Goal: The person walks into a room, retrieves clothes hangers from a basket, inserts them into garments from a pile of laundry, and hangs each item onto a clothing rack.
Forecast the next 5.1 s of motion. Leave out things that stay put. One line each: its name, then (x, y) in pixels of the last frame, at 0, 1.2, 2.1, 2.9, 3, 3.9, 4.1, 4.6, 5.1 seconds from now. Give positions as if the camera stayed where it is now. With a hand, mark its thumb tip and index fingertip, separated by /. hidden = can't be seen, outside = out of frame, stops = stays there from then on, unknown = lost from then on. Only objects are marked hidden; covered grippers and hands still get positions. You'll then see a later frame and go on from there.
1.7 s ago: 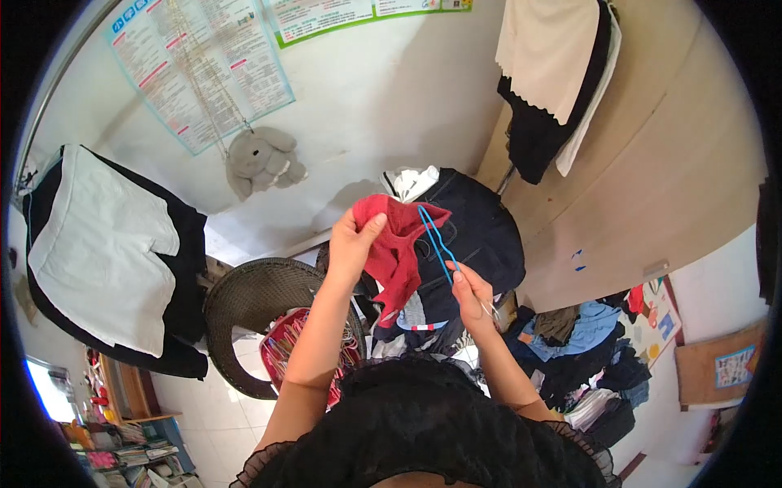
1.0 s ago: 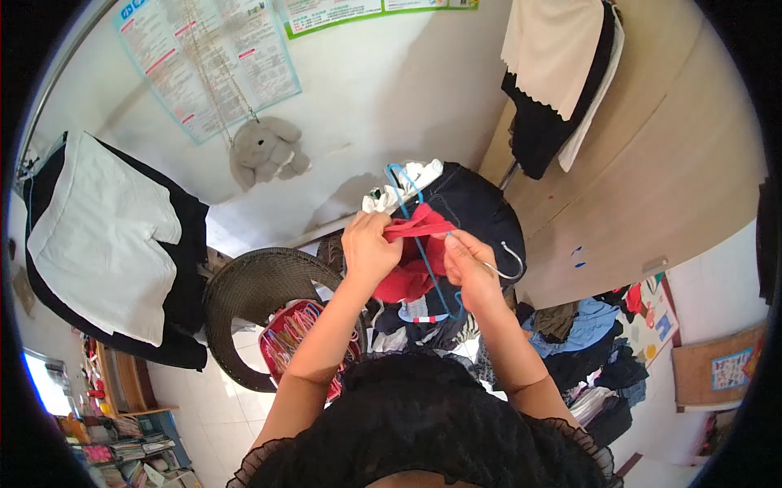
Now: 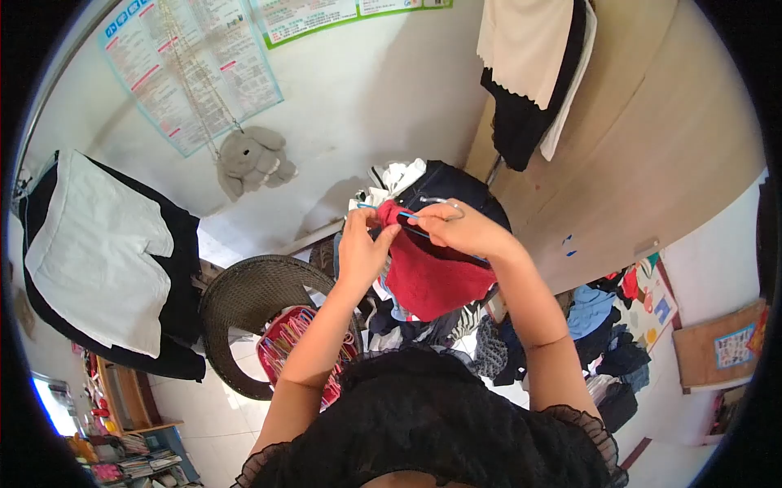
red sleeveless top: (430, 273) (430, 235) (521, 38) (509, 51) stops
blue hanger: (413, 216) (465, 172) outside hidden hidden hidden hidden hidden hidden
pink hanger with metal hook: hidden hidden hidden hidden hidden (276, 386) (257, 380) (345, 293) (329, 333)
left hand: (393, 228)/(370, 210) (392, 176)/(384, 170) (407, 208)/(408, 212) (318, 318)/(325, 321) (312, 343)/(317, 346) (271, 381)/(274, 383) (260, 386)/(265, 386) (348, 327)/(361, 330) (312, 335)/(319, 333)
right hand: (417, 222)/(418, 232) (518, 184)/(522, 180) outside (551, 89)/(562, 86) (525, 154)/(531, 149) (379, 309)/(376, 305) (372, 321)/(371, 318) (346, 327)/(350, 291) (403, 326)/(401, 314)

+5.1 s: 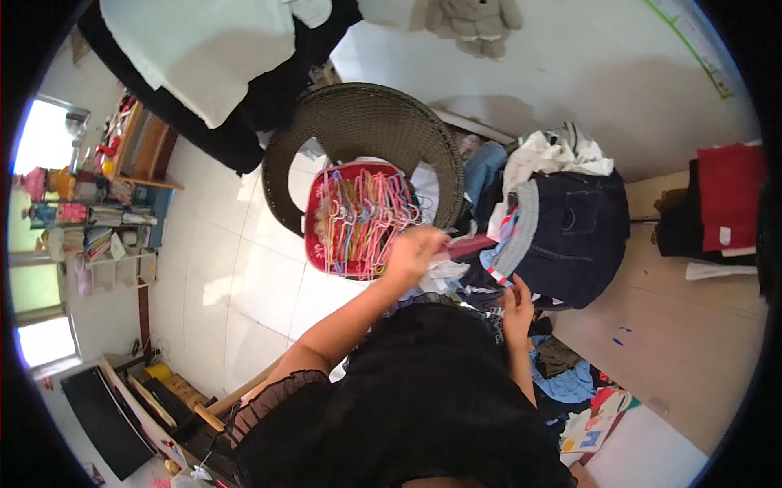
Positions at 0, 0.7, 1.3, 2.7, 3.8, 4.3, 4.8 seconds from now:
white hanger: hidden hidden hidden (325, 218) (320, 216) (313, 210) (402, 204)
pink hanger with metal hook: (457, 248) (316, 220) hidden hidden hidden hidden hidden
bunch of colorful hangers: hidden hidden (304, 204) (296, 213) (289, 220) (293, 215) (321, 207)
left hand: (440, 236)/(443, 237) (330, 225)/(325, 210) (325, 219)/(321, 212) (318, 229)/(314, 227) (287, 227)/(285, 225) (294, 225)/(292, 224) (347, 209)/(342, 204)
right hand: (507, 290)/(512, 277) (428, 290)/(428, 282) (360, 253)/(360, 248) (330, 217)/(331, 220) (333, 222)/(333, 218) (333, 212)/(332, 208) (463, 222)/(457, 212)

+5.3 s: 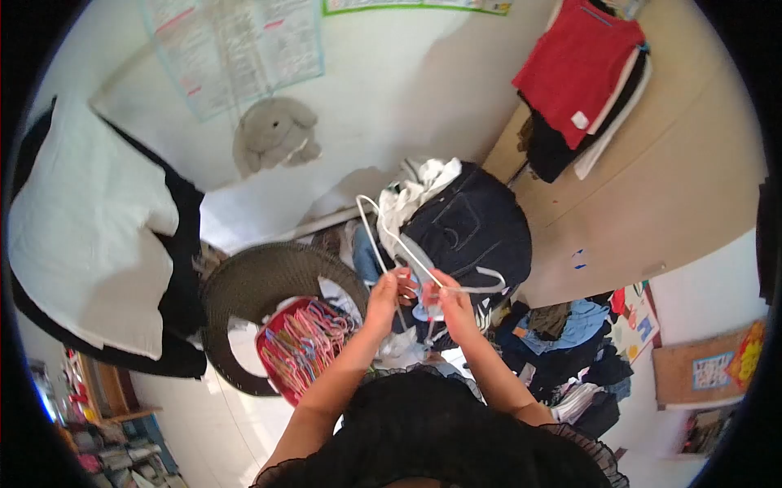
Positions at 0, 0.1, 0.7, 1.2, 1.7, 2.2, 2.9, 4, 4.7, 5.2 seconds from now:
white hanger: (411, 266) (453, 256) (542, 282) (579, 295) (570, 266) (605, 246) (632, 230) (649, 20) (620, 2) (607, 2)
dark jeans with gray waistband: (469, 232) (469, 232) (482, 242) (507, 253) (520, 228) (551, 201) (570, 252) (573, 142) (564, 98) (555, 127)
left hand: (389, 273)/(408, 273) (420, 265)/(430, 263) (445, 247)/(447, 231) (542, 209)/(532, 190) (562, 258)/(569, 233) (505, 259)/(503, 240) (583, 236)/(609, 192) (575, 19)/outside (387, 180)/(388, 167) (322, 339)/(320, 336)
right hand: (443, 288)/(434, 270) (486, 270)/(468, 265) (539, 292)/(532, 287) (568, 318)/(561, 308) (546, 264)/(541, 268) (618, 227)/(613, 238) (617, 234)/(613, 224) (693, 95)/(689, 95) (628, 45)/(632, 54) (490, 203)/(513, 192)

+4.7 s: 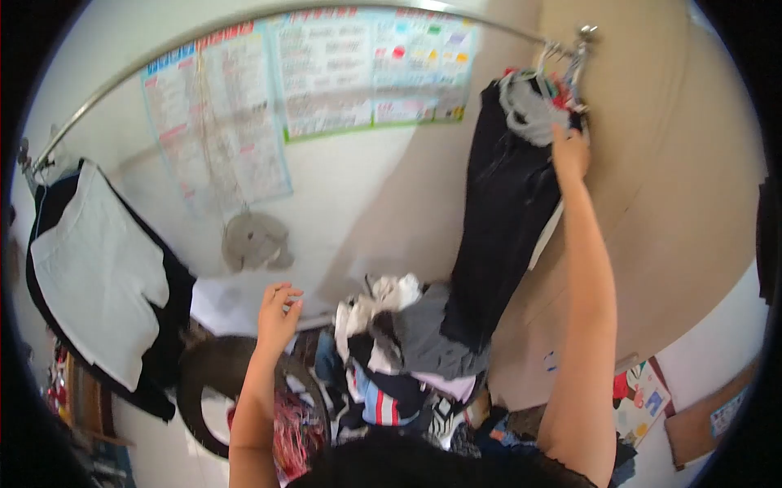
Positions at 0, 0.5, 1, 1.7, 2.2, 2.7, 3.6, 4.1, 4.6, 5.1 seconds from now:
dark jeans with gray waistband: (508, 203) (510, 226) stops
pink hanger with metal hook: hidden hidden hidden (247, 450) (229, 422) (392, 374) (430, 402) (445, 388) (437, 373) (482, 372)
gray pants: (430, 334) (430, 334) (430, 334) (430, 334) (430, 334) (430, 334) (436, 348) (453, 330) (462, 315) (483, 327)
left hand: (298, 303)/(299, 293) (269, 419)/(269, 417) (268, 463)/(270, 465) (253, 450)/(241, 449) (235, 429)/(238, 428) (334, 381)/(341, 369) (412, 332)/(418, 319) (432, 348)/(443, 331) (439, 355)/(428, 342) (433, 396)/(431, 377)
right hand: (555, 125)/(567, 133) (426, 320)/(450, 308) (370, 356)/(380, 346) (346, 406)/(345, 391) (306, 422)/(307, 413) (385, 378)/(379, 375) (431, 411)/(430, 401) (459, 374)/(457, 365) (453, 360)/(451, 344) (525, 334)/(518, 332)

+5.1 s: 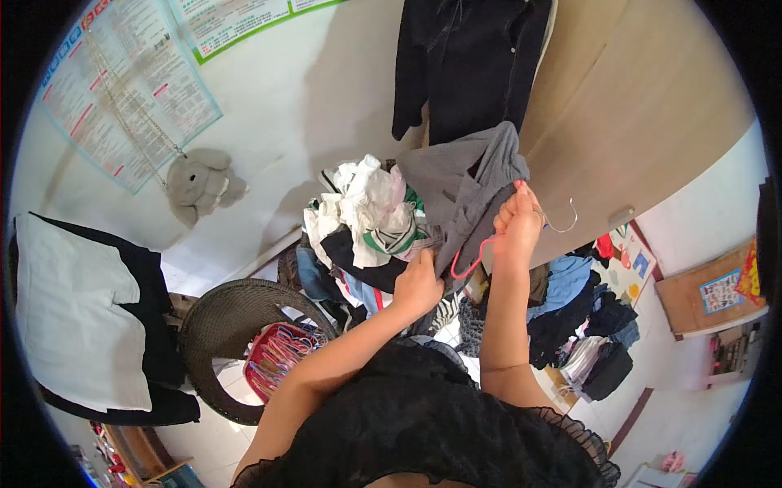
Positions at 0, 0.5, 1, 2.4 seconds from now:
pink hanger with metal hook: (486, 237) (473, 209) (473, 59) hidden
gray pants: (467, 190) (477, 231) (440, 191) (450, 73)
left hand: (438, 278)/(428, 256) (440, 245)/(423, 184) (328, 107)/(304, 105) (286, 368)/(288, 361)
right hand: (525, 185)/(516, 183) (481, 229)/(468, 206) (569, 157)/(563, 62) (502, 10)/outside

